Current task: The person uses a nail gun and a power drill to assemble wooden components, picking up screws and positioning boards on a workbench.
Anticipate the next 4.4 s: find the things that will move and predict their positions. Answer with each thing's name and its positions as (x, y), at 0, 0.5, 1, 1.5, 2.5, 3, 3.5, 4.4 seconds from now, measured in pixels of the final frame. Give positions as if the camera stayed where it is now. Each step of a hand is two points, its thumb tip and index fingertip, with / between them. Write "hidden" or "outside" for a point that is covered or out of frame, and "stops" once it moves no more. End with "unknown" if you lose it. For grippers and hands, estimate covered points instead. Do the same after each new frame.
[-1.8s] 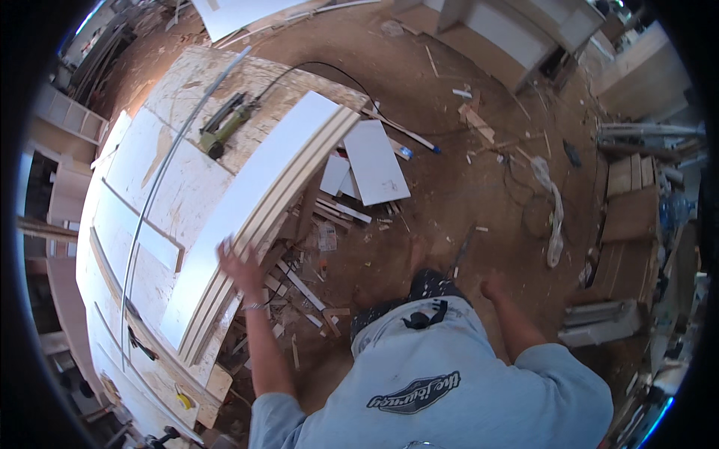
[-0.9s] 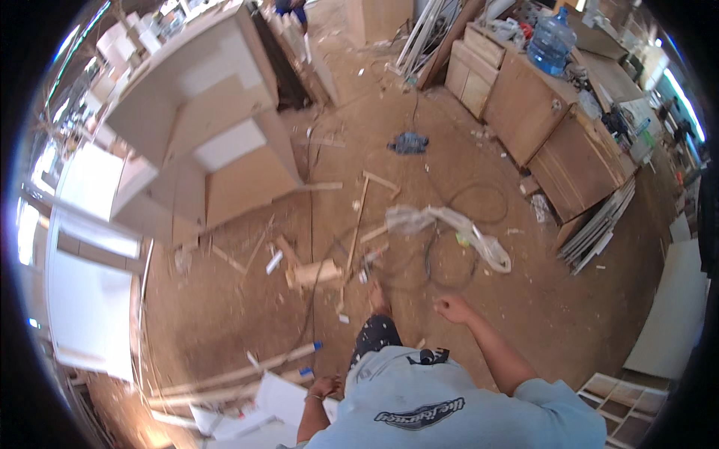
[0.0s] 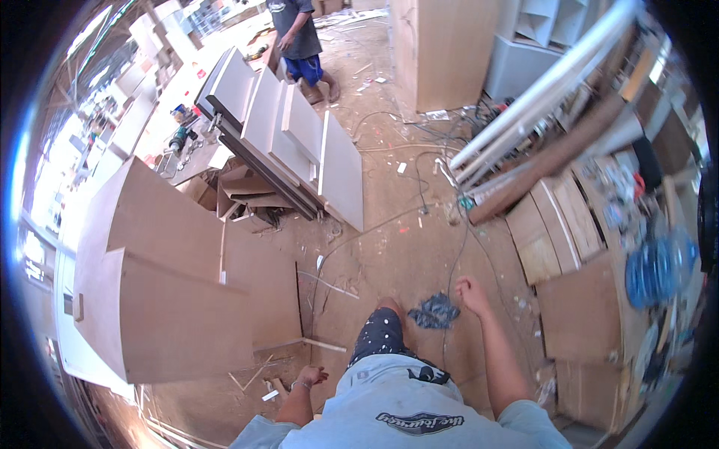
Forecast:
left hand: (326, 368)/(330, 368) (350, 153)/(351, 160) (332, 138)/(332, 144) (334, 119)/(335, 122) (327, 115)/(328, 112) (305, 91)/(313, 90) (209, 57)/(208, 64) (206, 64)/(211, 69)
right hand: (463, 285)/(458, 285) (476, 250)/(480, 251) (418, 105)/(420, 108) (375, 64)/(376, 66) (277, 74)/(279, 76) (244, 76)/(245, 79) (200, 87)/(198, 90) (180, 119)/(177, 121)

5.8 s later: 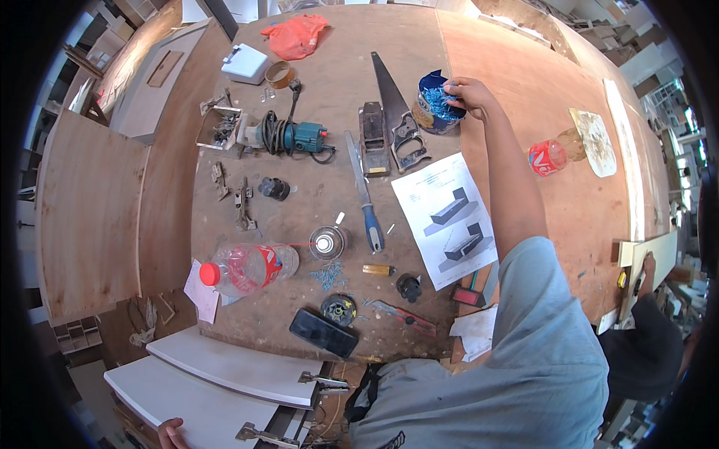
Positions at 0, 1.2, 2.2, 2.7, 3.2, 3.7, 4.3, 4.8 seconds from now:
handful of blue screws: (452, 97) outside outside (115, 396) (86, 338) (60, 296) (52, 255) (45, 241)
left hand: (165, 428)/(175, 421) outside outside (111, 392)/(111, 392) (84, 337)/(84, 338) (58, 288)/(58, 288) (51, 254)/(52, 254) (44, 239)/(45, 238)
right hand: (446, 90)/(444, 88) outside outside (170, 361)/(173, 356) (99, 307)/(102, 304) (83, 270)/(85, 267) (63, 226)/(65, 225) (49, 223)/(50, 222)

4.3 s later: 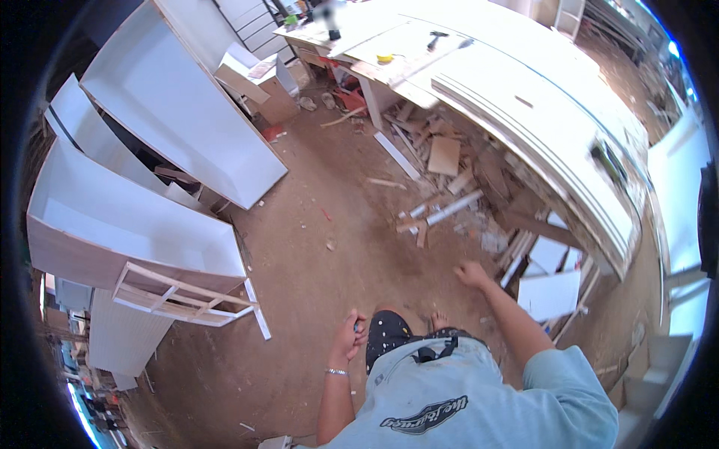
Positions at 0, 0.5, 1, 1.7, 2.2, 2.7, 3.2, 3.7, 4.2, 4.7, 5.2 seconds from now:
teal cordless drill: hidden (300, 14) (300, 14) (300, 7) (301, 7) (305, 38) (333, 144) (321, 253) (438, 324) (522, 316) (584, 281)
handful of blue screws: (358, 326) (273, 153) (271, 73) hidden hidden hidden hidden hidden (548, 126) (557, 131) (558, 119)
left hand: (350, 313)/(359, 323) (274, 142)/(281, 145) (272, 69)/(276, 70) (299, 32)/(301, 35) (303, 33)/(305, 35) (286, 2)/(290, 2) (404, 34)/(402, 37) (531, 110)/(522, 112) (552, 128)/(548, 127) (560, 125)/(554, 128) (557, 113)/(551, 115)
right hand: (455, 277)/(460, 277) (353, 146)/(357, 148) (291, 61)/(293, 62) (295, 12)/(301, 7) (291, 5)/(295, 3) (289, 30)/(294, 31) (319, 129)/(331, 137) (320, 234)/(320, 239) (438, 308)/(437, 317) (521, 296)/(520, 306) (582, 265)/(585, 269)

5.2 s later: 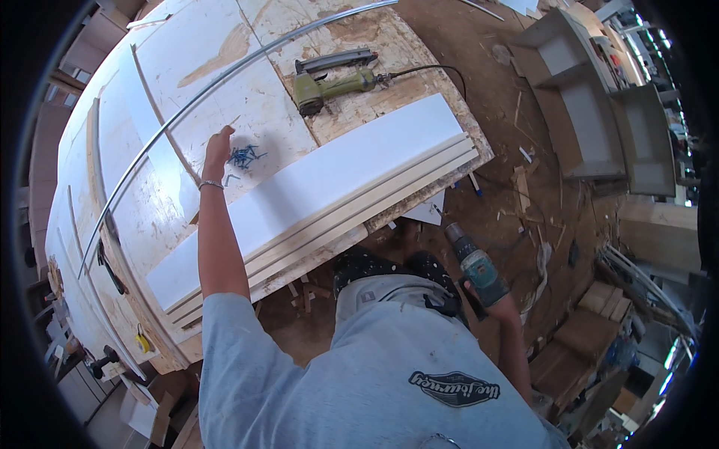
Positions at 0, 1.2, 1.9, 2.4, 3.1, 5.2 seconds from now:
teal cordless drill: (479, 272) (541, 237) (550, 183) (548, 159) (549, 161) (551, 152)
single blue screw: hidden (471, 177) (479, 161) (478, 161) (478, 161) hidden
left hand: (231, 129)/(231, 136) (468, 169)/(473, 169) (475, 161)/(480, 156) (473, 161)/(481, 156) (471, 160)/(479, 156) (553, 148)/(546, 132)
right hand: (468, 287)/(471, 275) (538, 253)/(537, 233) (546, 204)/(543, 198) (547, 184)/(544, 181) (549, 187)/(546, 179) (545, 182)/(535, 163)

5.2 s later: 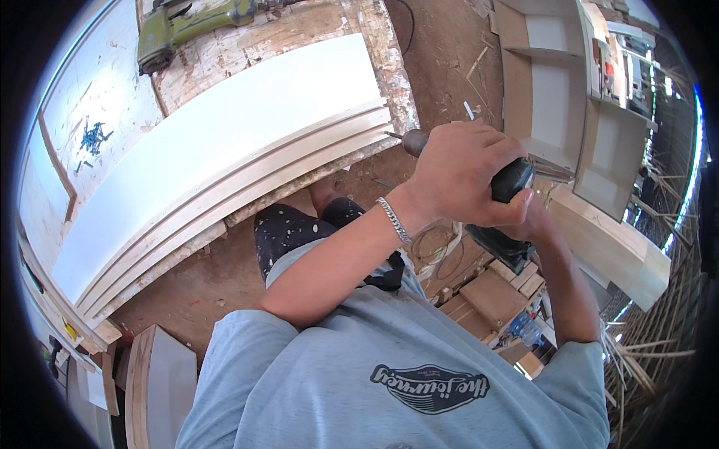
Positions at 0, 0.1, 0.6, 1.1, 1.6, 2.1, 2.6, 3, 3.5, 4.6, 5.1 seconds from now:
teal cordless drill: (508, 184) (509, 184) (506, 180) (500, 176) (496, 208) (457, 253) (360, 296) (333, 341) (360, 334) (361, 293) (350, 284)
single blue screw: hidden hidden hidden hidden hidden hidden hidden (190, 190) (264, 228) (277, 201) (277, 197)
left hand: (515, 191)/(516, 160) (516, 190)/(517, 160) (515, 185)/(513, 154) (516, 191)/(512, 153) (378, 135)/(367, 77) (371, 114)/(356, 71) (112, 130)/(111, 119) (185, 194)/(193, 177) (254, 225)/(263, 215) (267, 197)/(281, 195) (270, 191)/(282, 193)
right hand: (481, 213)/(478, 177) (482, 212)/(477, 176) (482, 208)/(476, 171) (478, 202)/(474, 163) (485, 231)/(490, 212) (444, 275)/(445, 260) (348, 324)/(355, 294) (323, 370)/(324, 322) (344, 356)/(348, 320) (345, 328)/(344, 304) (338, 326)/(335, 298)

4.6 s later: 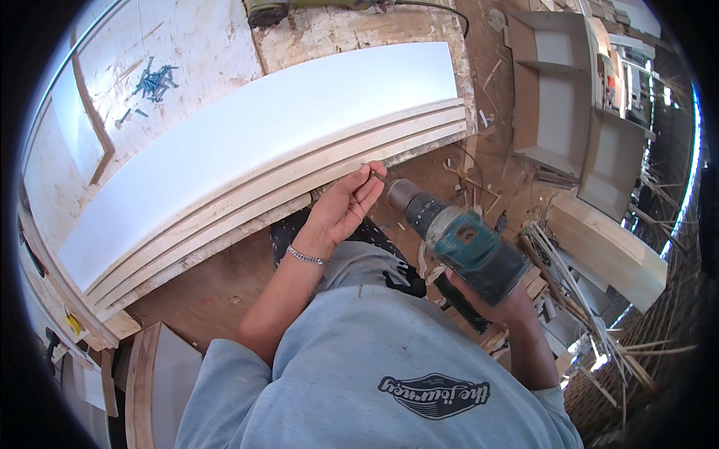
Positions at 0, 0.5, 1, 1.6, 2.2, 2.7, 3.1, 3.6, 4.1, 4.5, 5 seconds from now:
teal cordless drill: (466, 247) (472, 231) (460, 235) (415, 201) (405, 191) (459, 232) (429, 263) (402, 297) (359, 329) (349, 338) (282, 337)
single blue screw: hidden hidden hidden hidden hidden hidden hidden (209, 140) (256, 262) (249, 262) (208, 247)
left hand: (362, 168)/(376, 166) (364, 163)/(375, 166) (364, 164)/(378, 164) (510, 277)/(513, 243) (484, 256)/(504, 229) (465, 236)/(478, 205) (139, 136)/(141, 125) (209, 154)/(210, 136) (243, 266)/(252, 257) (235, 262)/(246, 251) (204, 248)/(215, 242)
right hand: (451, 281)/(449, 259) (461, 272)/(458, 245) (456, 279)/(450, 253) (456, 262)/(456, 225) (449, 266)/(447, 231) (449, 252)/(444, 218) (421, 299)/(418, 273) (400, 328)/(397, 292) (368, 346)/(353, 313) (351, 352)/(340, 319) (282, 366)/(274, 347)

